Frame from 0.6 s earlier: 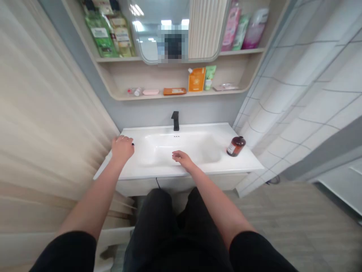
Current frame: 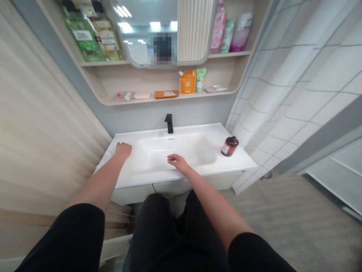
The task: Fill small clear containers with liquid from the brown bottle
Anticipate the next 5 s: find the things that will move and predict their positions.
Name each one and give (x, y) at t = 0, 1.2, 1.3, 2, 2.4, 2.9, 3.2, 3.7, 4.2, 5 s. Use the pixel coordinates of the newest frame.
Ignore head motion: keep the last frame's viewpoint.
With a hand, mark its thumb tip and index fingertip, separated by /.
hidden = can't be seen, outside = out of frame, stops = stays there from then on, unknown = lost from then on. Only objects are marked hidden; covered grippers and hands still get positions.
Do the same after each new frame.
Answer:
brown bottle: (229, 147) (229, 146) (229, 145) (189, 163) (181, 174) (180, 177) (180, 177) (181, 178) (186, 176) (231, 144)
black bottle cap: hidden (159, 164) (159, 163) (166, 157) (177, 165) (175, 169) (176, 171) (178, 170) (186, 167) (235, 136)
left hand: (135, 142)/(132, 144) (163, 164)/(164, 163) (162, 164)/(164, 163) (167, 160)/(166, 155) (179, 165)/(180, 161) (178, 168)/(177, 165) (179, 170)/(181, 166) (177, 172)/(176, 160) (179, 171)/(178, 158) (162, 167)/(159, 169)
right hand: (168, 161)/(167, 159) (224, 145)/(232, 141) (224, 147)/(231, 143) (182, 168)/(186, 156) (173, 181)/(176, 165) (172, 183)/(176, 168) (172, 183)/(177, 168) (172, 186)/(177, 169) (179, 182)/(184, 168) (223, 143)/(232, 141)

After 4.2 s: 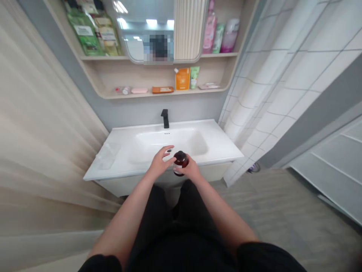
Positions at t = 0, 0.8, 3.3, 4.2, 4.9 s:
brown bottle: (180, 163) (222, 136) (220, 137) (154, 160) (121, 137)
black bottle cap: (180, 155) (226, 130) (224, 130) (150, 156) (118, 128)
left hand: (175, 157)/(173, 147) (158, 158)/(156, 160) (98, 168)/(75, 170) (154, 166)/(154, 153) (125, 138)/(119, 131)
right hand: (174, 168)/(179, 156) (215, 136)/(224, 134) (214, 142)/(224, 136) (152, 173)/(153, 159) (190, 150)/(190, 148)

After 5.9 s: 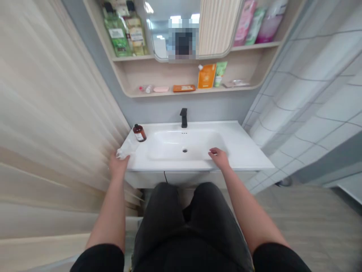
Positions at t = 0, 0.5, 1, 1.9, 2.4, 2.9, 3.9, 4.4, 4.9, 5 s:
small clear container: (124, 151) (182, 153) (184, 155) (184, 154) (184, 153) (186, 154) (186, 153) stops
white pump top with tube: (119, 153) (178, 148) (184, 149) (184, 149) (184, 148) (182, 148) (163, 137) (127, 158) (126, 160) (126, 160)
left hand: (130, 155)/(118, 151) (182, 156)/(180, 146) (186, 157)/(184, 149) (186, 157)/(181, 148) (185, 157)/(180, 146) (184, 150)/(182, 140) (167, 138)/(165, 136) (131, 158)/(128, 158) stops
right hand: (210, 153)/(210, 151) (184, 161)/(184, 147) (183, 160)/(185, 148) (182, 160)/(186, 149) (182, 160)/(186, 149) (181, 161)/(185, 149) (183, 160)/(186, 149) (184, 158)/(189, 150) stops

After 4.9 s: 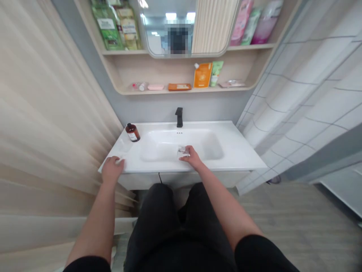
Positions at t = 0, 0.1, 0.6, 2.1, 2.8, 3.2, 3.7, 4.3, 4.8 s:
brown bottle: (133, 133) (133, 133) (133, 133) hidden (190, 170) (189, 175) (187, 177) (188, 175) (191, 174)
black bottle cap: (129, 125) (129, 125) (129, 125) hidden (187, 163) (186, 166) (183, 170) (185, 169) (142, 158)
small clear container: (183, 152) (184, 152) (223, 147) (233, 149) stops
right hand: (180, 158)/(186, 150) (179, 158)/(185, 150) (213, 148)/(224, 146) (235, 146)/(246, 143) (183, 180)/(186, 162) (181, 186)/(184, 169) (180, 188)/(183, 169) (180, 185)/(183, 167) (184, 183)/(188, 166)

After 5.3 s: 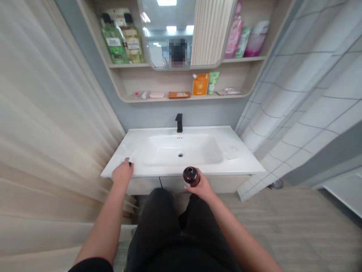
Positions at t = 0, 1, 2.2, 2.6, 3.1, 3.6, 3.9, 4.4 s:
brown bottle: (191, 178) (182, 171) (162, 150) (164, 150) (166, 151) stops
small clear container: (231, 153) (231, 153) (222, 149) (183, 151) (182, 155) stops
left hand: (133, 164)/(128, 160) (187, 178)/(183, 164) (167, 151)/(161, 145) (169, 153)/(163, 146) (171, 156)/(166, 148) (171, 157)/(169, 151) stops
right hand: (184, 186)/(189, 169) (175, 182)/(183, 160) (216, 150)/(225, 146) (181, 155)/(186, 147) (179, 160)/(181, 151) stops

